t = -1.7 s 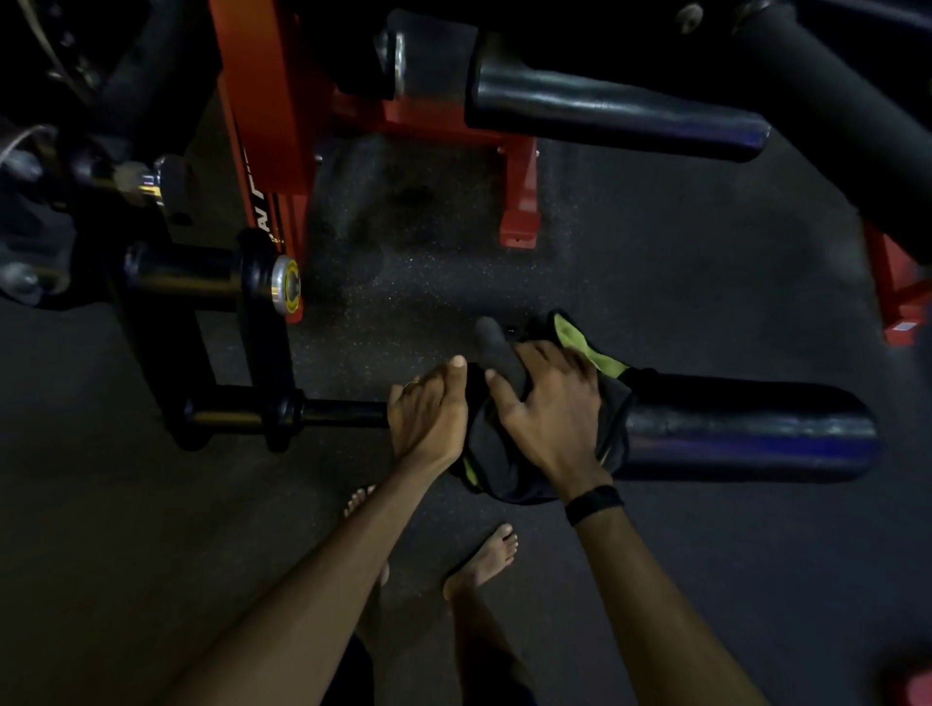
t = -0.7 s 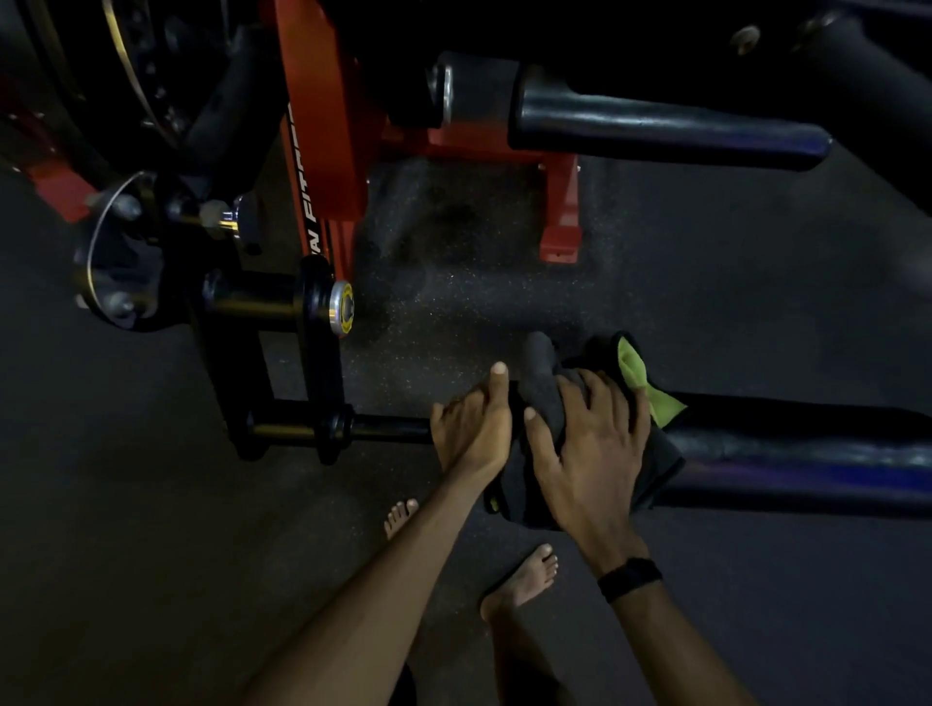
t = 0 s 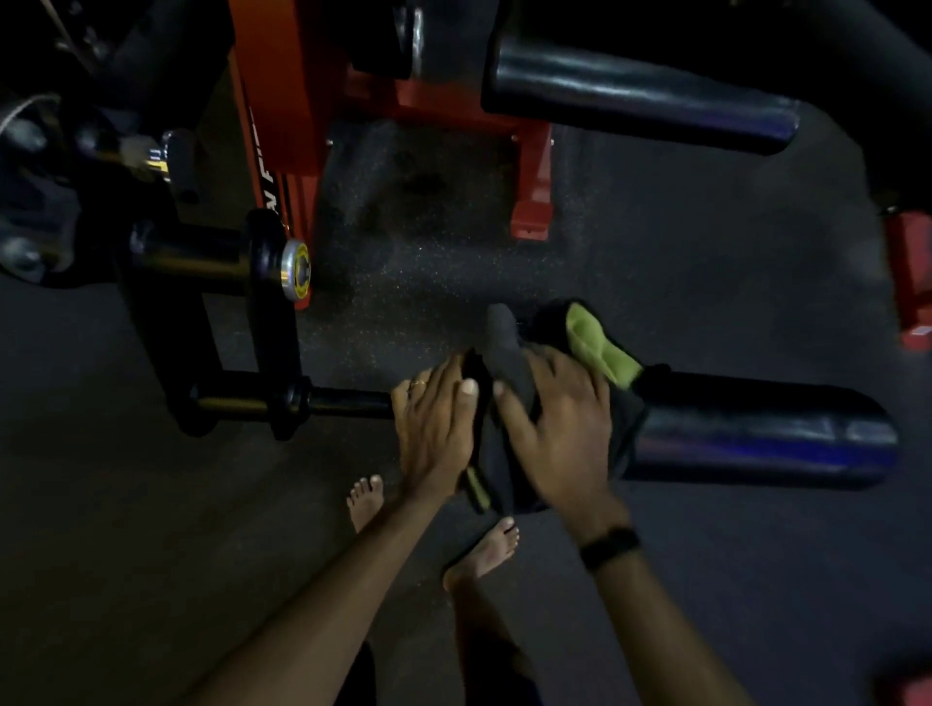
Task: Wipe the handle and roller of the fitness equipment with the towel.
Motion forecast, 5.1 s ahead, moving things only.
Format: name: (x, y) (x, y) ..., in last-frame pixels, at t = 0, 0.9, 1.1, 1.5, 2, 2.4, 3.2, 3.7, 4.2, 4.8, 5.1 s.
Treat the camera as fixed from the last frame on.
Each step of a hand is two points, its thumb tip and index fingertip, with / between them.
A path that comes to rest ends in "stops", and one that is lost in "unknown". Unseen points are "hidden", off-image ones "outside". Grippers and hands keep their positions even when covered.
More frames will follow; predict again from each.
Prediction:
dark gray and lime green towel: (548, 410) (702, 427) (681, 421) (555, 420) (537, 402) (597, 423) (639, 408) (708, 416) (748, 441) (860, 433) (733, 426)
left hand: (451, 366)/(467, 360) (473, 378)/(467, 355) (464, 335)/(475, 348) (470, 357)/(471, 371) (474, 390)/(461, 363) (488, 343)/(478, 359) (491, 384)/(474, 357) (539, 365)/(513, 367) (619, 363)/(588, 369) (656, 377)/(605, 367) (627, 371)/(573, 318)
right hand: (507, 384)/(518, 373) (696, 368)/(696, 379) (649, 366)/(655, 382) (515, 406)/(524, 373) (487, 334)/(496, 345) (579, 365)/(591, 365) (631, 337)/(639, 354) (708, 354)/(716, 365) (742, 427)/(740, 399) (873, 392)/(863, 396) (703, 364)/(706, 369)

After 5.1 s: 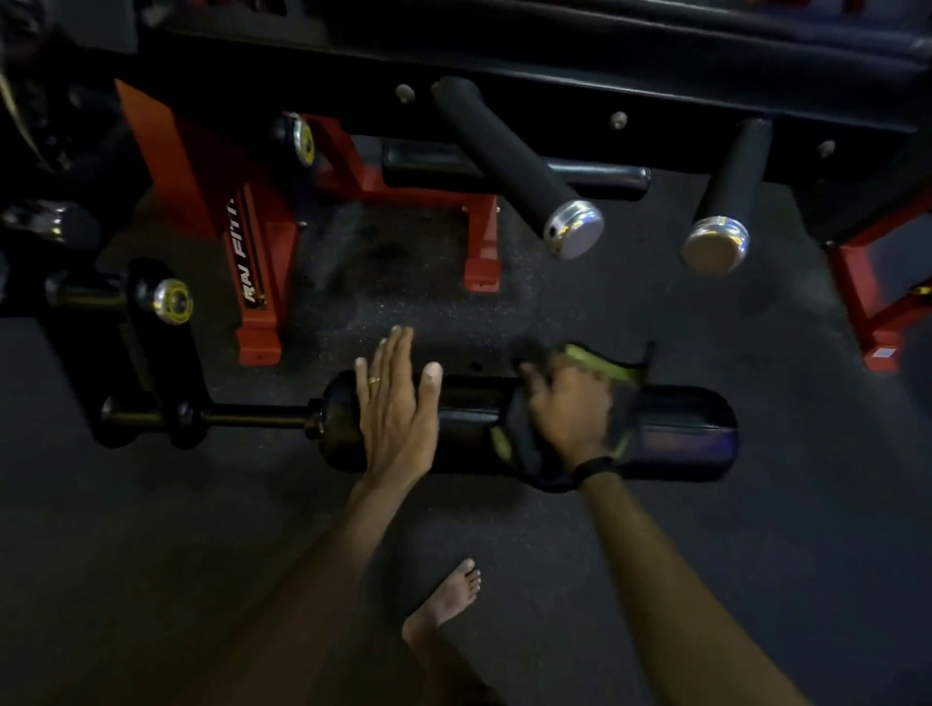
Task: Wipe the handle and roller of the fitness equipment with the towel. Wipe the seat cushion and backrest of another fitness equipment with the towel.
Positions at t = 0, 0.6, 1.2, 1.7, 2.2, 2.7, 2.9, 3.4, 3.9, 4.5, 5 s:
dark gray and lime green towel: (568, 419) (470, 504) outside hidden hidden hidden hidden outside outside outside outside
left hand: (426, 363)/(403, 329) (318, 525)/(310, 443) outside unknown
right hand: (532, 365)/(545, 372) (467, 452)/(472, 427) outside unknown

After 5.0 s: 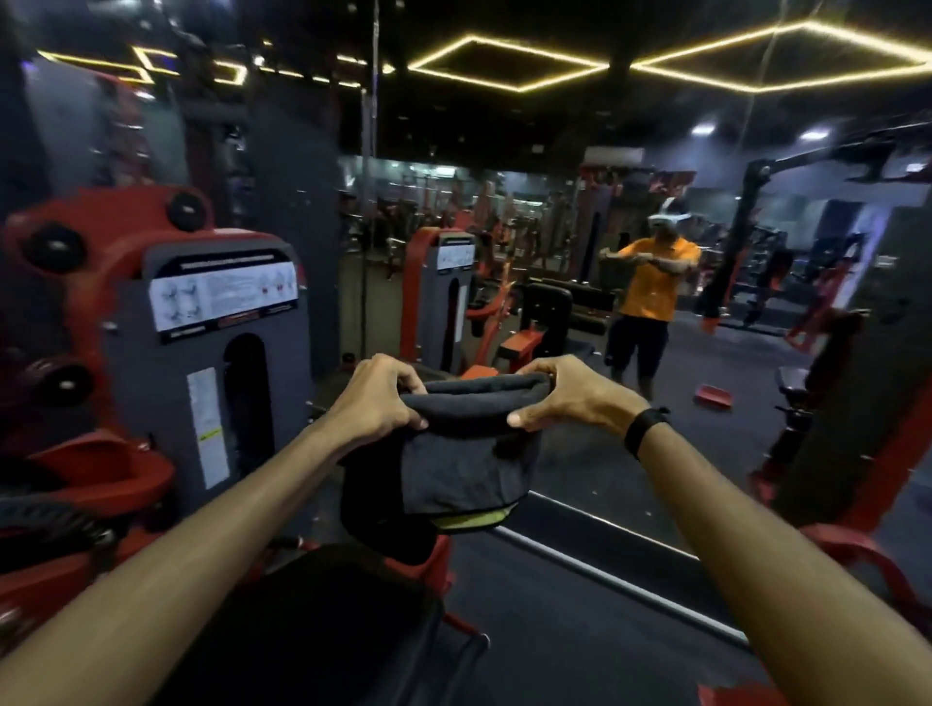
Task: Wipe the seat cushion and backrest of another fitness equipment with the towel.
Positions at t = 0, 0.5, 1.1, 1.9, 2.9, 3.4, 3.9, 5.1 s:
dark gray and lime green towel: (449, 459) (377, 470) (231, 534) (224, 664) outside (107, 682) outside outside
left hand: (424, 432)/(423, 408) (324, 471)/(327, 450) (155, 576)/(167, 545) outside outside outside outside outside
right hand: (512, 423)/(512, 392) (408, 424)/(405, 415) (277, 503)/(267, 497) (194, 674)/(195, 643) outside outside outside outside

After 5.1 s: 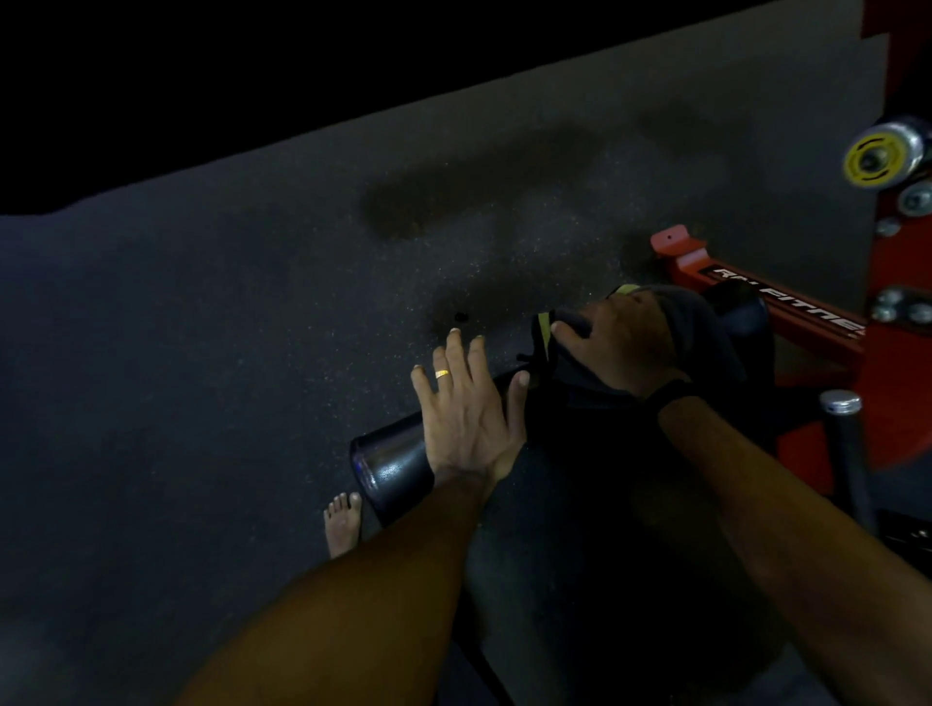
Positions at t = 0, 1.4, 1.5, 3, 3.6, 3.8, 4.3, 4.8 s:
dark gray and lime green towel: (633, 349) (451, 477) (461, 490) (534, 675) (551, 687) outside (578, 699) (639, 572)
left hand: (516, 370)/(474, 341) (361, 375)/(364, 419) (379, 386)/(370, 442) (587, 579)/(578, 543) (620, 542)/(631, 486) (624, 503)/(641, 444) (612, 472)/(627, 408) (622, 472)/(628, 409)
right hand: (559, 323)/(596, 342) (346, 502)/(374, 443) (360, 512)/(384, 452) (456, 688)/(502, 639) (586, 638)/outside (598, 663)/outside outside (631, 515)/(678, 532)

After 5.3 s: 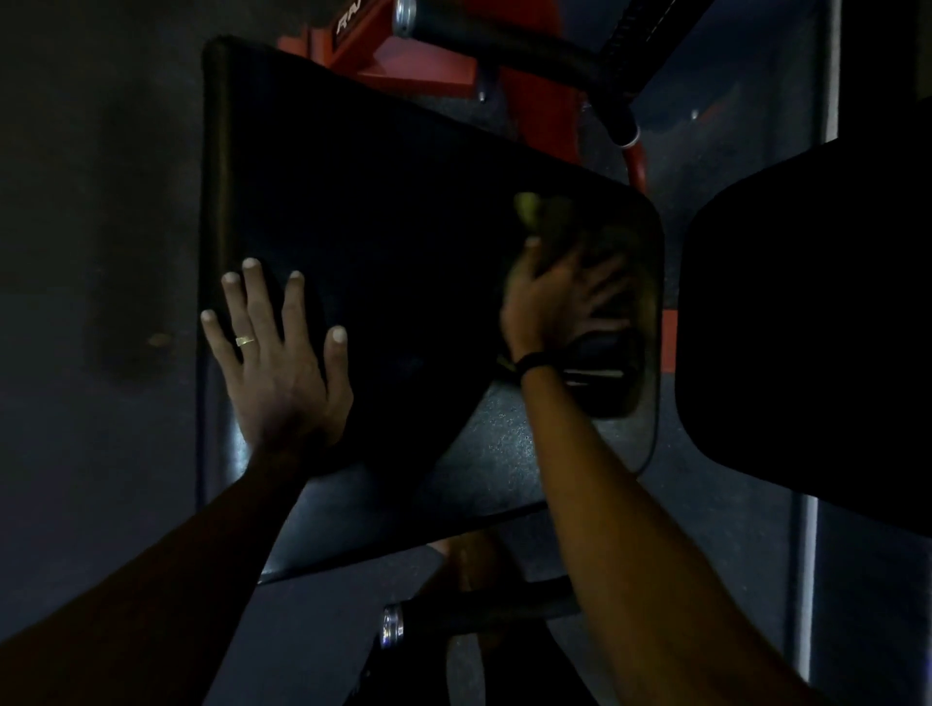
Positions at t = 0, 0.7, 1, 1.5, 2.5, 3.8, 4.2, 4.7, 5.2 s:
dark gray and lime green towel: (578, 298) (440, 317) (607, 407) (552, 457) (440, 312) (434, 375) (530, 261) (500, 266) (499, 259)
right hand: (536, 249)/(583, 240) (401, 337)/(428, 276) (612, 363)/(657, 362) (531, 450)/(572, 403) (414, 337)/(431, 273) (407, 400)/(412, 333) (493, 239)/(539, 219) (456, 244)/(498, 216) (455, 242)/(499, 214)

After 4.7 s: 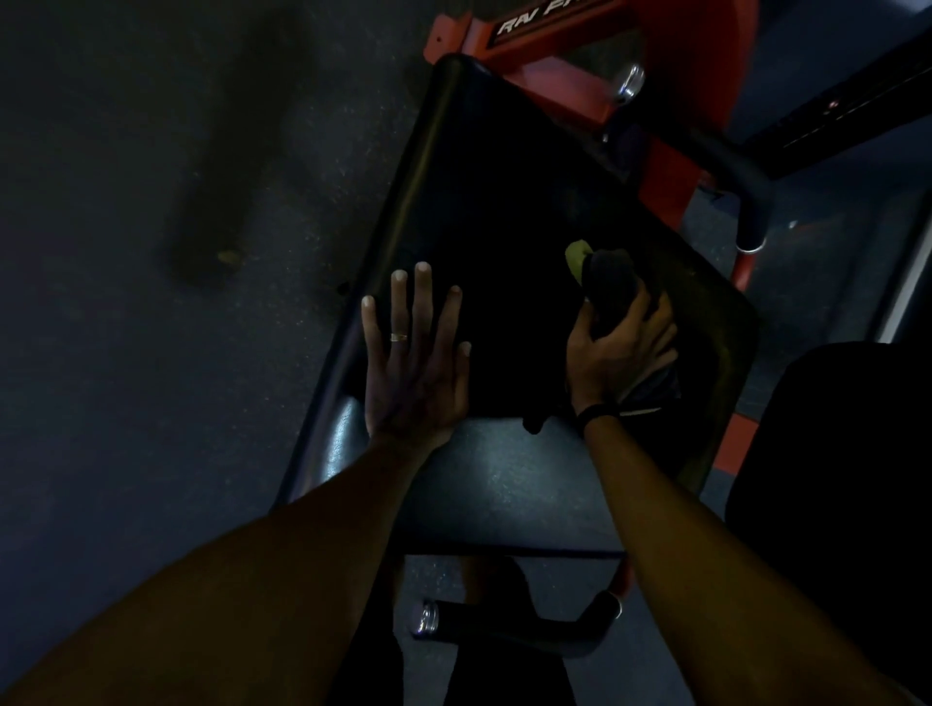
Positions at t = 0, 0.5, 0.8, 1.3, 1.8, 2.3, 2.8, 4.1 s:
dark gray and lime green towel: (617, 335) (618, 327) (574, 345) (605, 320) (480, 478) (395, 263) (398, 221) (363, 275)
left hand: (461, 339)/(446, 286) (461, 336)/(444, 284) (365, 339)/(324, 298) (251, 423)/(242, 420) (259, 418)/(250, 410) (253, 423)/(242, 413) (244, 429)/(241, 415) (240, 422)/(217, 410)
right hand: (588, 302)/(630, 288) (587, 301)/(631, 286) (547, 330)/(588, 301) (581, 298)/(625, 284) (444, 500)/(441, 443) (352, 282)/(359, 237) (337, 269)/(361, 230) (310, 331)/(327, 284)

